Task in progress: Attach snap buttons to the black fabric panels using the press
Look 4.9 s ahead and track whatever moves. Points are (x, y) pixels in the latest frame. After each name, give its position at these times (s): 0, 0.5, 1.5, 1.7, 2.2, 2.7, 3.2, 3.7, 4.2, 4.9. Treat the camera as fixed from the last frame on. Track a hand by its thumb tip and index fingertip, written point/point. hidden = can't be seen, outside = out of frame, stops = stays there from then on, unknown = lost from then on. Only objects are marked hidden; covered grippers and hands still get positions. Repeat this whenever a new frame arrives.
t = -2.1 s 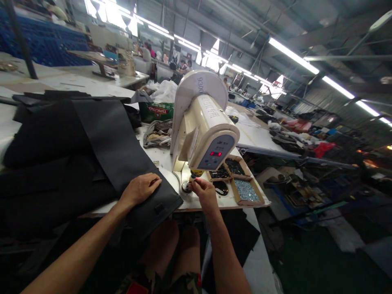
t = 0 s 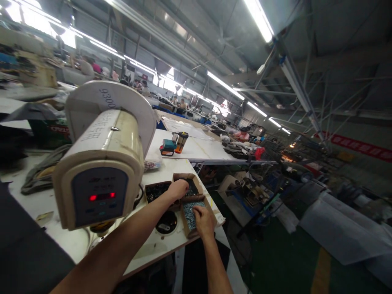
silver snap part: hidden hidden (119, 231) (102, 241) (102, 239) hidden hidden hidden hidden hidden
dark snap socket: hidden hidden (71, 258) (70, 262) (69, 259) (80, 250) (100, 239) (103, 236) hidden hidden
right hand: (196, 210)/(193, 208) (196, 212)/(195, 211) (122, 236)/(123, 229) (105, 243)/(114, 228) (105, 240)/(109, 239) (122, 235)/(128, 227) (118, 241)/(119, 237) (118, 242)/(121, 232) (109, 251)/(110, 234) (102, 259)/(106, 237)

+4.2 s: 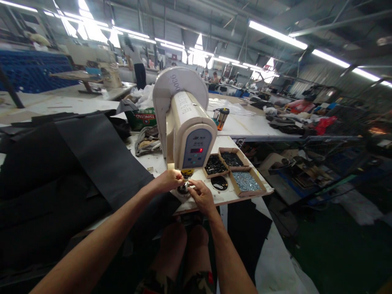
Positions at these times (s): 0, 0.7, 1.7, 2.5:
long black fabric panel: (103, 167) (103, 167) (111, 181) (101, 170)
left hand: (184, 183)/(181, 186) (185, 182)/(181, 186) (139, 259)/(151, 210) (125, 249)/(143, 229)
right hand: (189, 190)/(188, 181) (187, 193)/(186, 182) (199, 188)/(195, 191) unknown

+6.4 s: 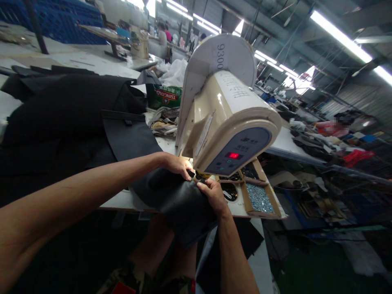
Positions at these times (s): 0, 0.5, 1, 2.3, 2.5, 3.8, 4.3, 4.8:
long black fabric panel: (156, 184) (157, 182) (157, 178) (134, 196) stops
right hand: (198, 184)/(197, 187) (198, 184)/(197, 186) (200, 184)/(200, 189) (229, 156)/(232, 154) (237, 161)/(239, 160) (199, 184)/(203, 179) (262, 190)/(262, 187) (260, 192)/(256, 191)

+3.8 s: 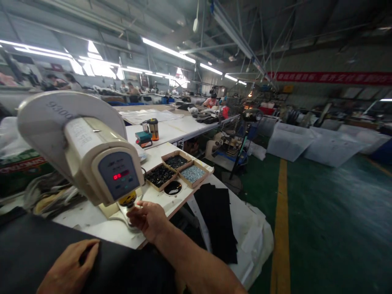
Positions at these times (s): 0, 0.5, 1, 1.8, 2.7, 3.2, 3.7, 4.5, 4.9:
silver snap part: hidden hidden hidden hidden (189, 171) (139, 205) (130, 215) hidden hidden
dark snap socket: hidden hidden hidden hidden hidden (105, 233) (110, 234) (127, 215) (131, 213)
right hand: (133, 212)/(137, 204) (187, 169)/(186, 167) (190, 171)/(189, 172) (190, 172)/(190, 172) (190, 171)/(191, 170) (140, 205)/(140, 205) (132, 215)/(131, 217) (139, 208)/(139, 203) (139, 208)/(139, 203)

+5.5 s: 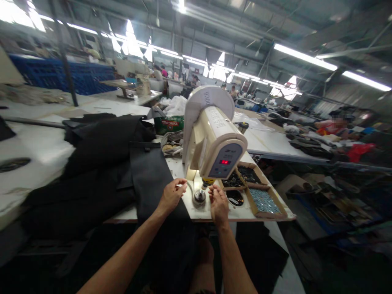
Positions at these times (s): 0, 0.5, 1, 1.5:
long black fabric panel: (156, 204) (161, 209) (159, 202) (177, 222)
left hand: (188, 184)/(188, 183) (160, 202)/(162, 204) (160, 206)/(163, 206) (178, 194)/(182, 182)
right hand: (215, 190)/(214, 187) (172, 199)/(170, 197) (160, 179)/(165, 177) (187, 210)/(188, 212)

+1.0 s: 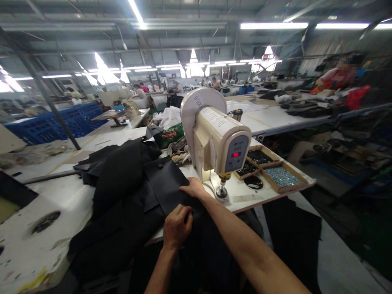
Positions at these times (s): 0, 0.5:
long black fabric panel: (187, 211) (214, 220)
left hand: (190, 213)/(193, 212) (203, 198)/(203, 185)
right hand: (180, 189)/(184, 186) (217, 208)/(218, 210)

